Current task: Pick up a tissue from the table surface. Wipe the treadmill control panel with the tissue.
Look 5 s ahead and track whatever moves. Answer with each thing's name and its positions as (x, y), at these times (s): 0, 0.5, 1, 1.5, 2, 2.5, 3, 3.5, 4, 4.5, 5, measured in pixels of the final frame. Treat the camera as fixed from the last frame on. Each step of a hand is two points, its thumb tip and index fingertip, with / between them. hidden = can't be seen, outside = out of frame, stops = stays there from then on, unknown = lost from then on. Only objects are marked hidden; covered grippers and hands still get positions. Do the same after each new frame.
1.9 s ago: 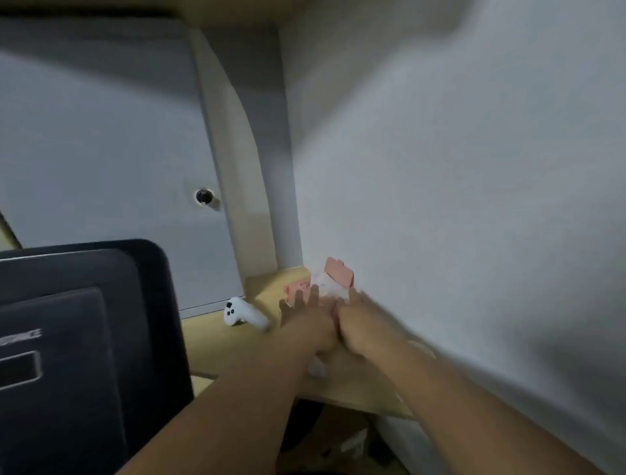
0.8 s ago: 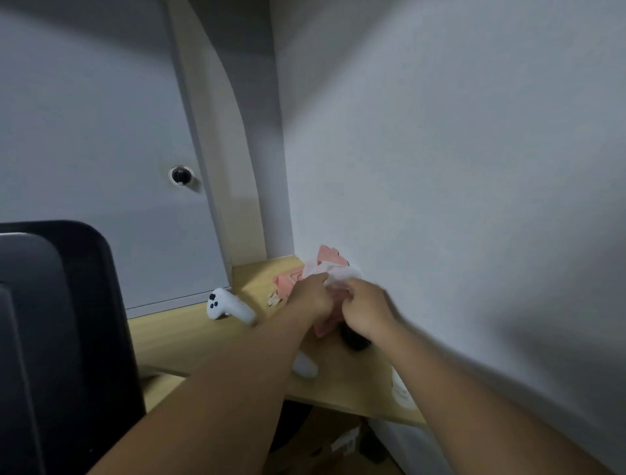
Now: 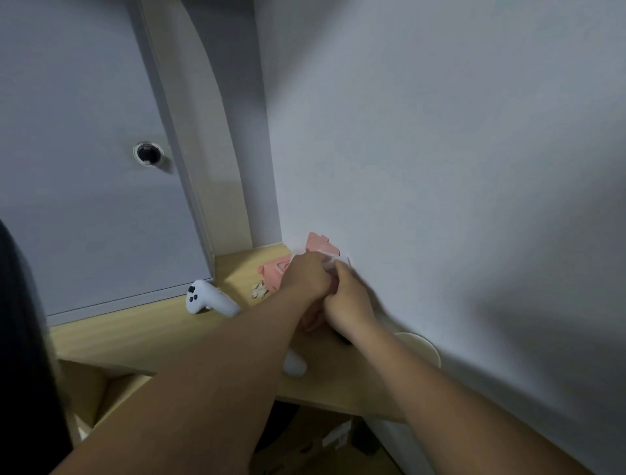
white tissue: (334, 263) (332, 263) (323, 233) (308, 203) hidden hidden hidden hidden hidden hidden hidden
left hand: (331, 271)/(336, 269) (330, 276)/(339, 270) (301, 228)/(317, 224) (295, 176)/(307, 162) (206, 7)/outside unknown
right hand: (331, 299)/(319, 269) (334, 290)/(333, 270) (340, 242)/(340, 201) (350, 204)/(352, 162) (315, 115)/(336, 104) unknown

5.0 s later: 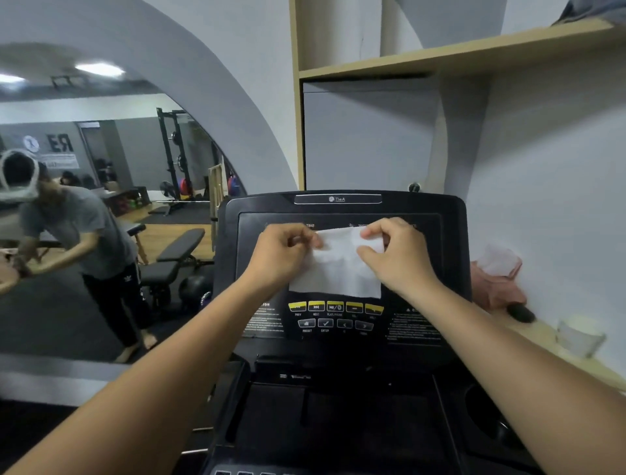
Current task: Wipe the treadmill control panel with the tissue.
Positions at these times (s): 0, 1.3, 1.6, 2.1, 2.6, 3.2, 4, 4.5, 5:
white tissue: (336, 262) (263, 209) (265, 228) (259, 216) (264, 213) (260, 234) (279, 222) (262, 225) (246, 242)
left hand: (299, 244)/(320, 246) (252, 222)/(257, 199) (253, 249)/(259, 224) (252, 237)/(253, 208) (261, 231)/(255, 204) (257, 255)/(254, 224) (277, 239)/(276, 209) (259, 244)/(254, 213) (248, 262)/(241, 230)
right hand: (362, 246)/(361, 236) (271, 219)/(274, 192) (276, 245)/(276, 218) (265, 231)/(267, 200) (270, 228)/(267, 198) (267, 250)/(267, 219) (282, 237)/(288, 204) (264, 238)/(266, 205) (257, 258)/(254, 226)

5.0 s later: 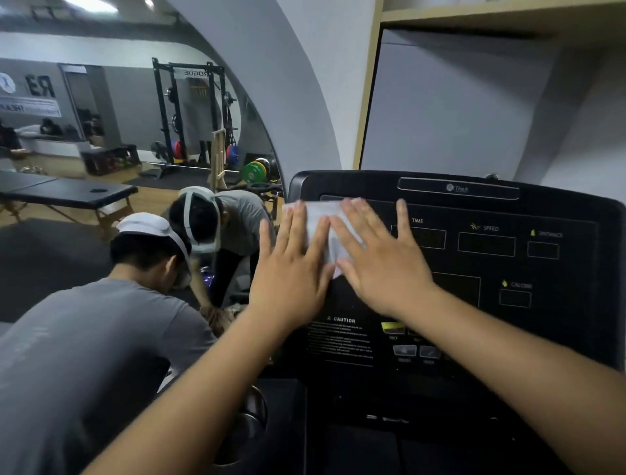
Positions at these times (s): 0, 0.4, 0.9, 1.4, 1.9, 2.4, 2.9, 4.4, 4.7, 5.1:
white tissue: (327, 235) (330, 246) (322, 210) (325, 227) (322, 256) (327, 254) (317, 256) (315, 315) (338, 227) (349, 203)
left hand: (329, 262)/(319, 217) (330, 275)/(324, 230) (333, 236)/(324, 191) (326, 259)/(308, 205) (290, 256)/(292, 228) (297, 299)/(309, 260) (298, 296)/(268, 244) (274, 293)/(279, 273) (293, 298)/(293, 269) (316, 315)/(307, 271)
right hand: (341, 258)/(338, 214) (345, 271)/(344, 226) (339, 251)/(327, 208) (338, 254)/(321, 219) (325, 285)/(308, 256) (332, 281)/(320, 245) (325, 293)/(295, 266) (311, 373)/(300, 321) (311, 284)/(314, 226) (327, 243)/(330, 191)

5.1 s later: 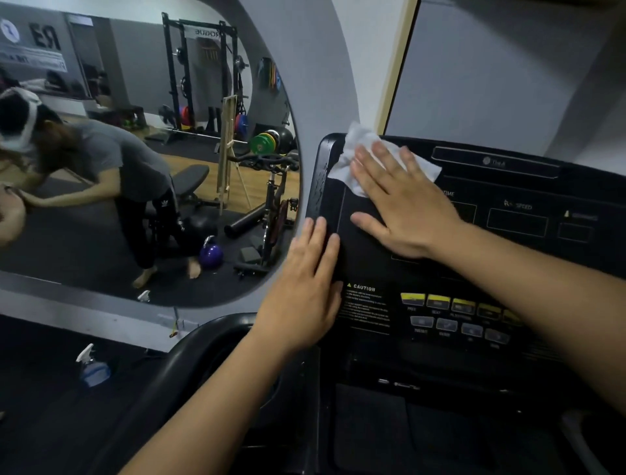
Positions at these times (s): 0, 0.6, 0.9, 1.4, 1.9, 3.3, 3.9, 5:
white tissue: (379, 169) (374, 204) (383, 157) (372, 155) (369, 188) (441, 202) (456, 212) (477, 186)
left hand: (338, 281)/(330, 237) (353, 289)/(337, 243) (378, 305)/(366, 250) (373, 308)/(362, 259) (359, 302)/(356, 266) (399, 251)/(401, 211) (441, 247)/(445, 214) (482, 220)/(469, 181)
right hand: (353, 209)/(360, 156) (345, 259)/(340, 210) (354, 187)/(353, 146) (336, 188)/(333, 144) (347, 237)/(345, 189) (409, 244)/(407, 200) (475, 241)/(460, 225) (486, 226)/(482, 184)

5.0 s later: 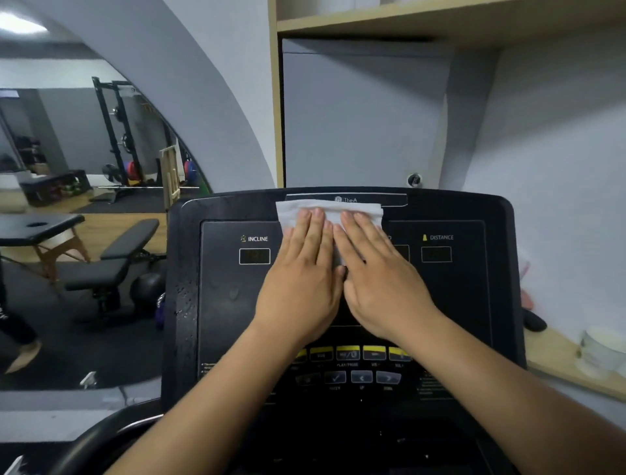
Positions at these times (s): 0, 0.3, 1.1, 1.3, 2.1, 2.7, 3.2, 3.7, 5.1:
white tissue: (331, 227) (403, 214) (364, 211) (292, 213) (242, 215) (255, 243) (270, 262) (294, 256) (392, 303)
left hand: (339, 262)/(325, 222) (412, 245)/(400, 203) (364, 241)/(358, 204) (291, 244)/(283, 205) (243, 248)/(234, 208) (262, 283)/(248, 239) (266, 286)/(264, 257) (286, 287)/(285, 251) (381, 335)/(383, 296)
right hand: (346, 267)/(339, 223) (415, 252)/(409, 210) (369, 243)/(370, 204) (298, 249)/(300, 209) (249, 245)/(253, 203) (266, 284)/(265, 236) (287, 299)/(280, 254) (324, 284)/(306, 250) (404, 330)/(403, 295)

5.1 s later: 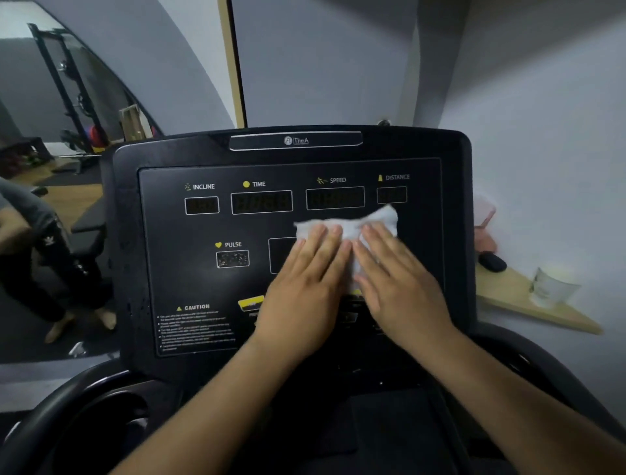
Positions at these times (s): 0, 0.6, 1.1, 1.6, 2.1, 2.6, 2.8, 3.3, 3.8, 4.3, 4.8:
white tissue: (348, 247) (387, 217) (406, 205) (420, 196) (434, 242) (433, 298) (429, 252) (371, 149) (199, 158) (153, 223) (168, 300)
left hand: (337, 278)/(339, 240) (376, 248)/(380, 215) (396, 227)/(400, 191) (408, 225)/(413, 182) (426, 272)/(436, 228) (420, 330)/(430, 289) (420, 281)/(424, 241) (367, 179)/(365, 139) (197, 193)/(191, 147) (148, 260)/(146, 217) (152, 340)/(160, 295)
right hand: (359, 271)/(360, 239) (394, 248)/(395, 215) (410, 236)/(418, 198) (421, 230)/(428, 186) (438, 273)/(444, 232) (444, 327)/(442, 291) (438, 283)/(439, 245) (377, 178)/(381, 135) (210, 185)/(205, 139) (171, 254)/(169, 212) (183, 334)/(180, 289)

